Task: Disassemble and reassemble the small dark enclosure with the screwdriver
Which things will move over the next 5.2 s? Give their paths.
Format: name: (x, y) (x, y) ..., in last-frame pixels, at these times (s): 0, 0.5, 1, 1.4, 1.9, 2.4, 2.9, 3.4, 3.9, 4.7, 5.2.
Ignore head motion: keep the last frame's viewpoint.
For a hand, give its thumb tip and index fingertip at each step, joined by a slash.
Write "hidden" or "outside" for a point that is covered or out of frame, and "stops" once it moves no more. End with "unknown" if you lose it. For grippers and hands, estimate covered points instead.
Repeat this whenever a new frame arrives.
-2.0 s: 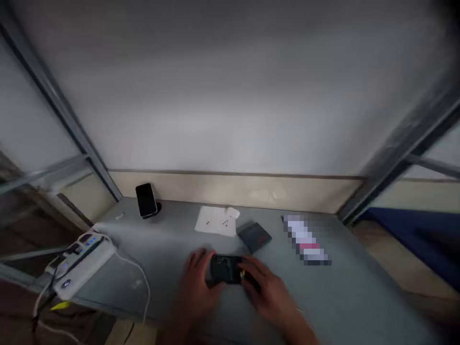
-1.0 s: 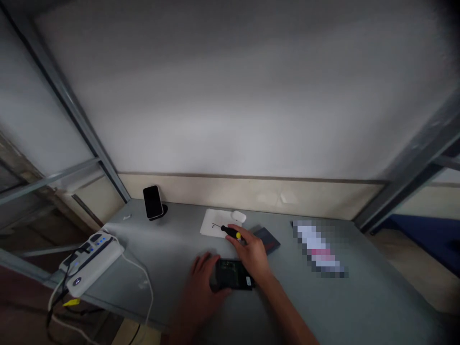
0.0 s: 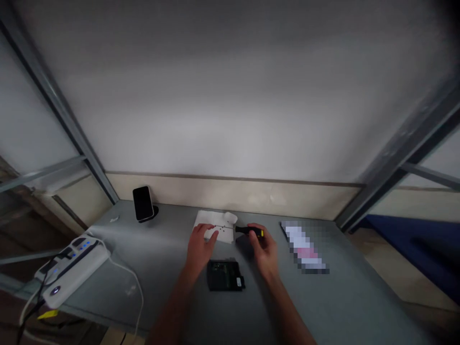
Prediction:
black and yellow screwdriver: (247, 231) (245, 233) (246, 233) (246, 234) (246, 233) (249, 229) (249, 247) (245, 246) (240, 251) (243, 248) (239, 248)
left hand: (215, 231)/(215, 229) (212, 233)/(214, 233) (213, 234)/(215, 235) (214, 234)/(214, 237) (213, 234)/(214, 238) (222, 242)/(220, 242) (222, 244)/(226, 240) (223, 253)/(230, 254) (226, 259)/(228, 262) (228, 252)/(232, 257) (227, 253)/(231, 258)
right hand: (249, 230)/(247, 227) (248, 232)/(245, 229) (250, 231)/(247, 229) (250, 232)/(246, 230) (249, 232)/(247, 231) (254, 226)/(256, 221) (248, 241)/(248, 236) (242, 243)/(241, 238) (234, 256)/(233, 250) (236, 245)/(240, 246) (233, 246)/(236, 246)

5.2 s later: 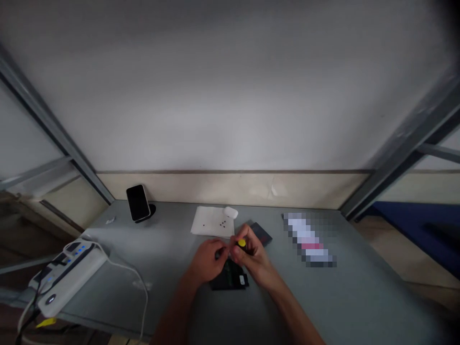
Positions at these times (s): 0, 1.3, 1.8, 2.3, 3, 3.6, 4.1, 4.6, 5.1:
black and yellow screwdriver: (240, 247) (242, 245) (249, 231) (224, 234) (234, 230) (236, 230) (236, 230) (236, 230) (238, 226)
left hand: (229, 250)/(233, 254) (228, 246)/(231, 252) (200, 230)/(205, 226) (200, 236)/(201, 227) (204, 228)/(207, 227) (205, 230)/(208, 228) (205, 230)/(208, 228) (205, 230)/(208, 227) (209, 231)/(213, 230)
right hand: (234, 246)/(237, 244) (235, 243)/(238, 248) (252, 222)/(246, 227) (226, 238)/(221, 229) (239, 227)/(235, 227) (240, 227)/(236, 227) (241, 226)/(237, 227) (242, 227)/(237, 227) (243, 227)/(245, 218)

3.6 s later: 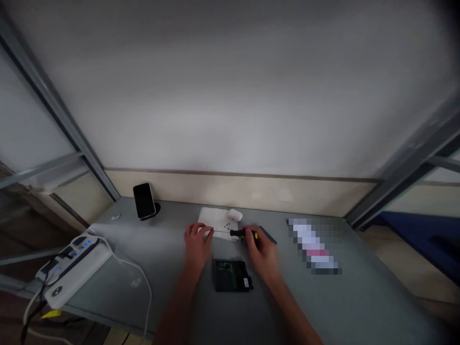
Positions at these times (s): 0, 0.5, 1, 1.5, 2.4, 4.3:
black and yellow screwdriver: (241, 233) (242, 233) (242, 233) (244, 229) (240, 241) (226, 240)
left hand: (210, 230)/(213, 229) (210, 231)/(213, 229) (210, 231)/(213, 228) (213, 233)/(217, 231) (210, 235)/(220, 234) (220, 242)/(223, 240)
right hand: (247, 229)/(242, 230) (248, 229)/(242, 230) (248, 229)/(243, 230) (249, 230)/(251, 221) (243, 234)/(244, 232) (223, 240)/(224, 233)

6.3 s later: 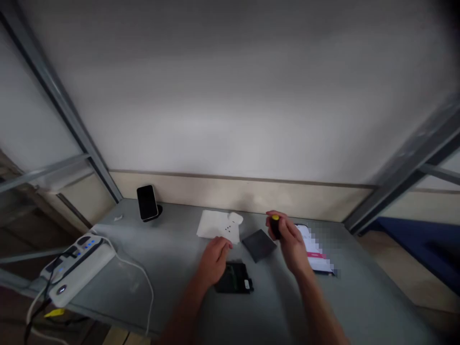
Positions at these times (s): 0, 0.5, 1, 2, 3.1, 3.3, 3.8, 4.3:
black and yellow screwdriver: (275, 226) (268, 254) (258, 276) (247, 294) (255, 245) (259, 244) stops
dark enclosure base with circuit board: (234, 278) (233, 279) (231, 277) (231, 282) (225, 265) stops
dark enclosure cover: (259, 245) (256, 250) (244, 272) (234, 279) (225, 263) stops
left hand: (227, 244)/(232, 252) (222, 298)/(232, 264) (223, 297)/(227, 258) (231, 306)/(230, 261) (204, 256)/(211, 256) (201, 240)/(208, 241) (225, 236)/(227, 232) (222, 237)/(224, 237)
right hand: (272, 219)/(262, 216) (270, 260)/(252, 241) (261, 286)/(241, 264) (254, 299)/(231, 272) (251, 241)/(247, 240) (257, 239)/(251, 238) (265, 237)/(254, 239) (263, 238)/(252, 240)

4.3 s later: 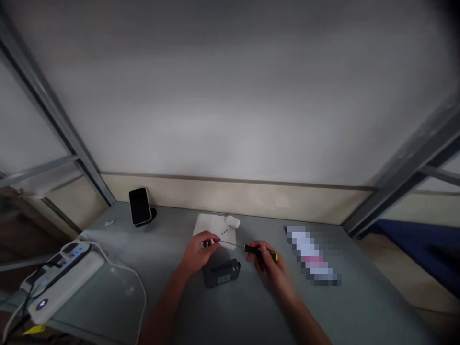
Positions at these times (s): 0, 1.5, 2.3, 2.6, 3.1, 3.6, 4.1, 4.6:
black and yellow screwdriver: (257, 251) (240, 234) (263, 236) (262, 237) (259, 241) stops
left hand: (218, 242)/(220, 242) (227, 253)/(229, 254) (217, 241)/(235, 253) (217, 241)/(232, 251) (218, 242)/(236, 255) stops
right hand: (260, 243)/(249, 246) (242, 230)/(241, 217) (267, 228)/(264, 218) (264, 231)/(260, 221) (258, 241)/(256, 233) (247, 237)/(247, 236) (246, 231)/(251, 232) (248, 230)/(252, 235)

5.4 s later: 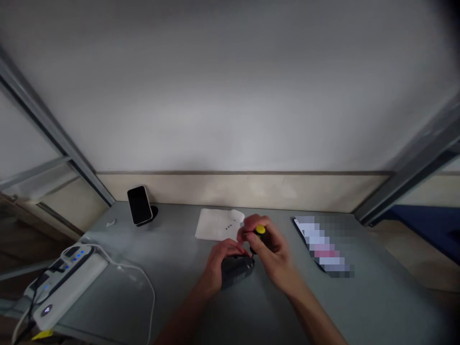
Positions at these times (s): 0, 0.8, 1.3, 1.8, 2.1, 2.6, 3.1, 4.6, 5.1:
black and yellow screwdriver: (257, 238) (265, 230) (257, 235) (259, 236) (255, 231) (250, 232) (268, 224) (263, 219) (265, 219)
dark enclosure base with circuit board: (236, 270) (242, 271) (240, 281) (240, 280) (241, 280) (240, 280) (238, 282) (235, 265) (235, 265)
dark enclosure cover: (236, 268) (241, 271) (240, 281) (240, 280) (240, 280) (240, 280) (237, 282) (235, 265) (235, 265)
left hand: (226, 238)/(243, 253) (251, 271)/(255, 254) (247, 259)/(247, 262) (247, 259)/(248, 260) (245, 258)/(249, 259) (246, 258)/(249, 258) (247, 255)/(247, 261) (223, 235)/(223, 230) (224, 234)/(226, 233)
right hand: (253, 230)/(249, 231) (272, 226)/(263, 218) (256, 234)/(259, 231) (251, 233)/(252, 232) (258, 222)/(249, 224) (253, 224)/(244, 222) (276, 208)/(266, 213) stops

